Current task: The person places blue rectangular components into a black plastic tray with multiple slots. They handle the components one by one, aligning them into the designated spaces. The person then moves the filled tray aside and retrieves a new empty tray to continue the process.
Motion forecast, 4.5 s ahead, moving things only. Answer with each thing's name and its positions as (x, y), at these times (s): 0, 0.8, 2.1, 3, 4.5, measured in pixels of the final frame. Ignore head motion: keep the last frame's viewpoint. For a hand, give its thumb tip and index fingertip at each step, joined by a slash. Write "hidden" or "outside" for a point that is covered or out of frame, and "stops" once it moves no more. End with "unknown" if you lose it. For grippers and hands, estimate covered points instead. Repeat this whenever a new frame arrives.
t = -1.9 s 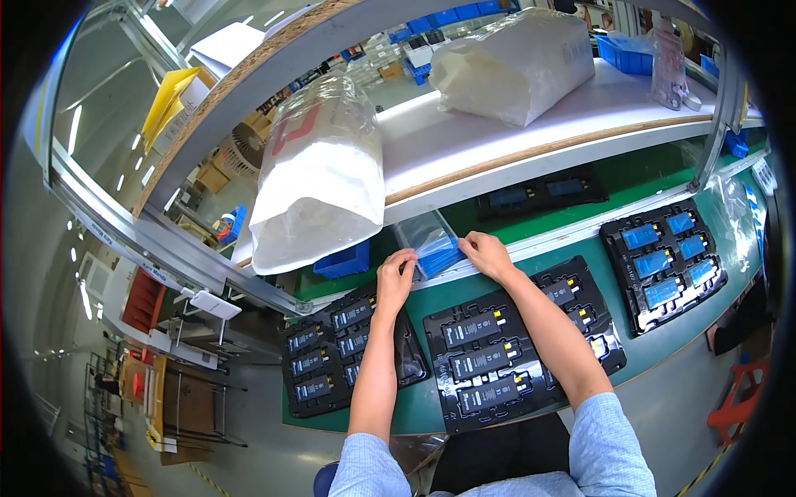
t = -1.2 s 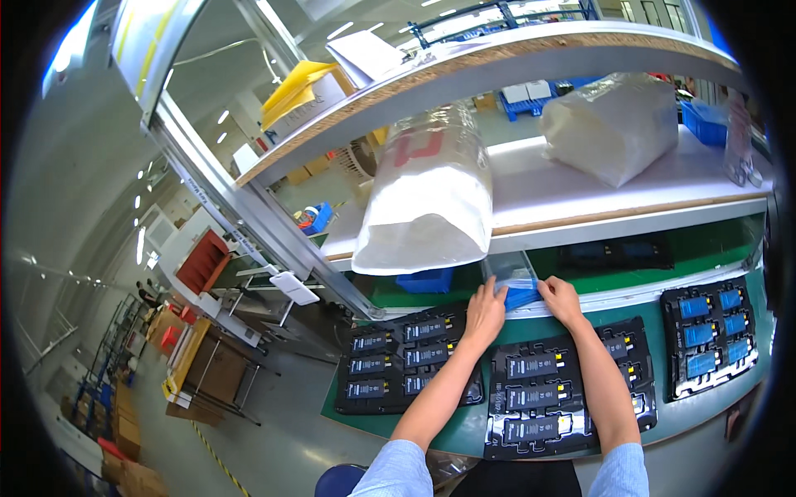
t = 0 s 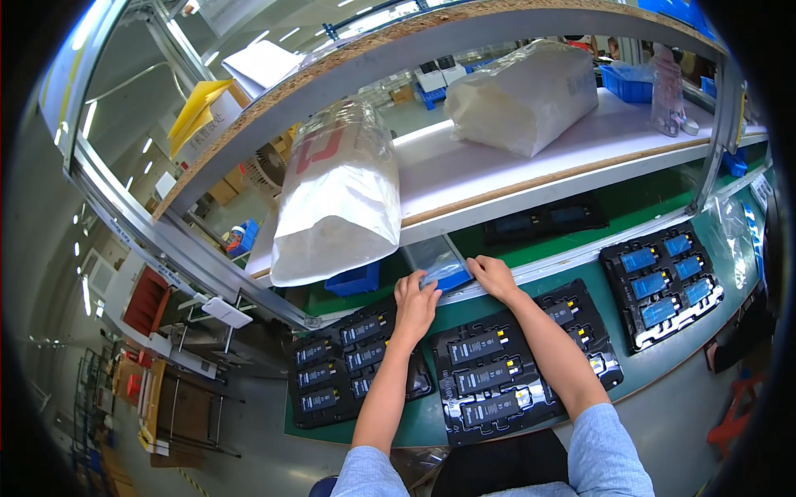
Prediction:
sheet of blue film pieces: (445, 270) (446, 269) (447, 271) (443, 279) (489, 244)
clear plastic sleeve: (437, 258) (436, 258) (433, 262) (415, 262) (419, 297)
left hand: (438, 294)/(434, 284) (436, 286)/(433, 282) (440, 296)/(438, 289) (439, 277)/(437, 272) (422, 262)/(433, 266)
right hand: (469, 261)/(475, 273) (468, 261)/(474, 272) (469, 263)/(475, 273) (449, 281)/(447, 270) (546, 232)/(542, 237)

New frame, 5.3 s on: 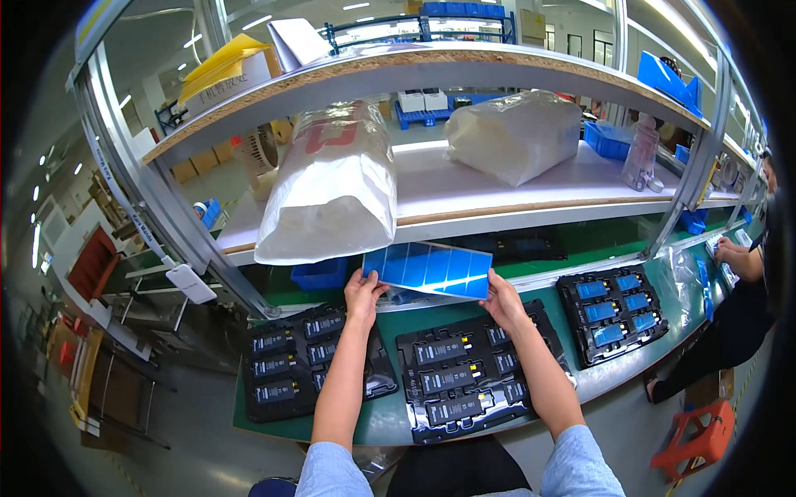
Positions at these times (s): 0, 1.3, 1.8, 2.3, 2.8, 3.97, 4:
sheet of blue film pieces: (429, 270) (429, 271) (436, 265) (410, 276) stops
left hand: (374, 271)/(375, 268) (373, 270)/(373, 264) (395, 271)/(391, 264) (401, 284)/(397, 272) (404, 283)/(383, 268) (392, 284)/(392, 276) (392, 285)/(392, 276)
right hand: (492, 270)/(481, 275) (482, 279)/(480, 284) (463, 283)/(459, 283) (437, 282)/(436, 287) (436, 280)/(442, 292) (474, 256)/(470, 259) (478, 255)/(473, 257)

